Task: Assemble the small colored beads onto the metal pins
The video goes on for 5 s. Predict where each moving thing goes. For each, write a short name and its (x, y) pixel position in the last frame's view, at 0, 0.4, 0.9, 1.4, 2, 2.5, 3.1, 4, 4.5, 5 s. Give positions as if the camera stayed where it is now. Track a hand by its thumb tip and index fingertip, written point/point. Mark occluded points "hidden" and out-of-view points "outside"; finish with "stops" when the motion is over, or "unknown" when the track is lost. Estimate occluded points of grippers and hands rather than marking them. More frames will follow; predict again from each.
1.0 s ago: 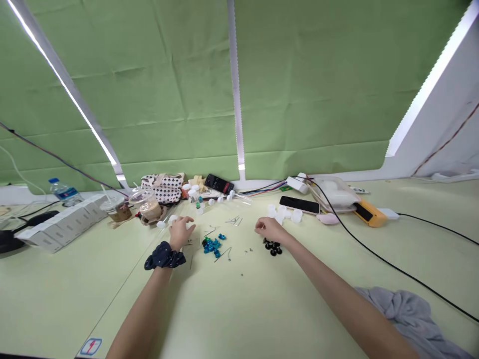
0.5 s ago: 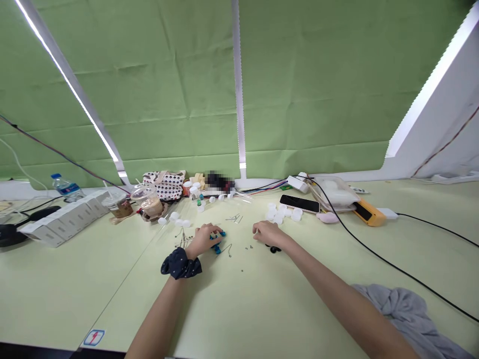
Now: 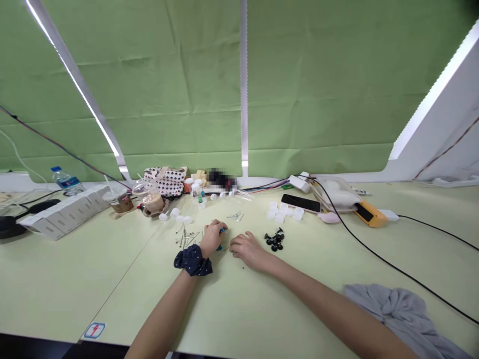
blue metal bead: hidden (221, 229) (231, 234) (232, 236) (226, 230) (221, 225) stops
thin metal pin: (234, 240) (238, 232) (242, 222) (243, 223) (239, 223) (218, 213) stops
left hand: (223, 232)/(228, 230) (224, 229)/(226, 226) (235, 236)/(236, 234) (238, 239)/(238, 236) (237, 232)/(239, 233) (220, 220)/(224, 219) stops
right hand: (234, 254)/(231, 256) (234, 250)/(235, 253) (242, 224)/(241, 228) (242, 225)/(243, 228) (250, 214)/(245, 217) (251, 222)/(248, 221) (246, 222)/(243, 221) (259, 265)/(254, 268) (249, 265)/(242, 266) (246, 266)/(240, 269)

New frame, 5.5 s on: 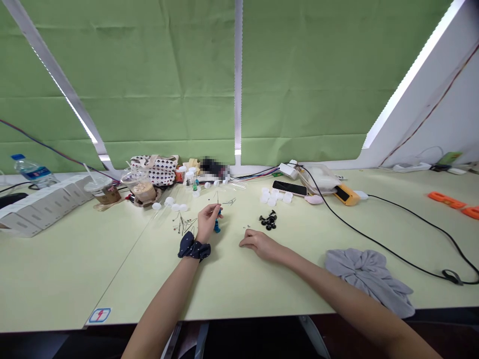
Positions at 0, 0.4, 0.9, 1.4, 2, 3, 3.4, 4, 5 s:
blue metal bead: (219, 212) (221, 212) (234, 215) (237, 216) stops
thin metal pin: (218, 199) (219, 199) (232, 207) (235, 208) (236, 208) stops
left hand: (220, 207)/(222, 206) (221, 207)/(223, 206) (232, 215)/(236, 209) (235, 216)/(238, 212) (237, 217)/(239, 213) stops
right hand: (245, 244)/(239, 248) (245, 241)/(239, 244) (245, 210)/(238, 211) stops

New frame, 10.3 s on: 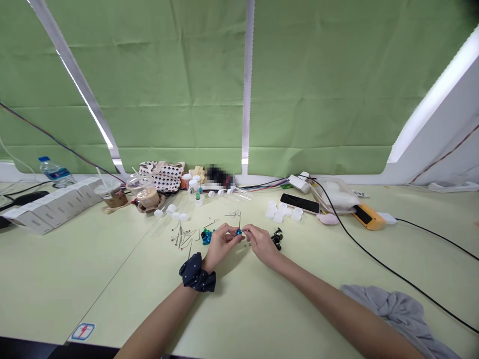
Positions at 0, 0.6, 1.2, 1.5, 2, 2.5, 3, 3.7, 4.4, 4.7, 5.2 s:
thin metal pin: (239, 221) (242, 223) (242, 223) (244, 227) (243, 224) (240, 223) (241, 223) (241, 222) (245, 230) (243, 227) (241, 224)
right hand: (248, 232)/(241, 234) (248, 230)/(247, 235) (249, 231)/(247, 235) (248, 233)/(246, 238) (249, 236)/(246, 240) (249, 236)/(245, 241) (247, 235)/(246, 241) (253, 232)/(248, 236) (247, 238)/(250, 244) (247, 240)/(252, 245) (247, 234)/(246, 240)

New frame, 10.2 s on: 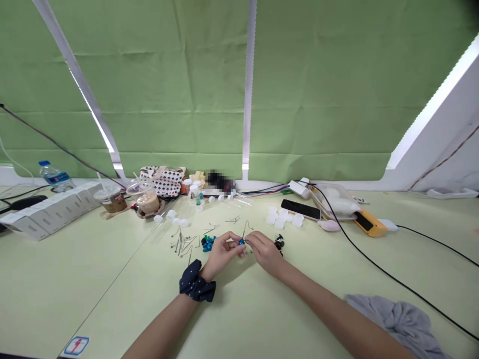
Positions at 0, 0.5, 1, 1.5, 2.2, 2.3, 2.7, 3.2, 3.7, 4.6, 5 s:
blue metal bead: (242, 242) (238, 238) (239, 239) (238, 237) (223, 228) (225, 229) (228, 233) (233, 234) (238, 236) stops
thin metal pin: (244, 230) (239, 228) (240, 230) (239, 229) (218, 222) (220, 223) hidden hidden hidden hidden hidden
small L-shaped hex key: (249, 229) (246, 228) hidden hidden (241, 264) (240, 265) (244, 266) stops
left hand: (245, 246)/(241, 242) (241, 243)/(240, 239) (242, 243)/(242, 239) (240, 239)/(240, 238) (221, 227)/(223, 225) (223, 228)/(225, 225) (227, 230)/(228, 228) (231, 234)/(231, 230) (234, 237)/(236, 232) (237, 240)/(237, 234) (238, 240)/(237, 233)
right hand: (251, 242)/(243, 243) (251, 241)/(244, 241) (256, 239)/(249, 242) (254, 241)/(250, 243) (243, 262)/(243, 267) (243, 263)/(244, 267) (255, 242)/(255, 245) (264, 239)/(263, 243) (249, 235)/(245, 232) (247, 238)/(247, 235) (246, 240)/(246, 237)

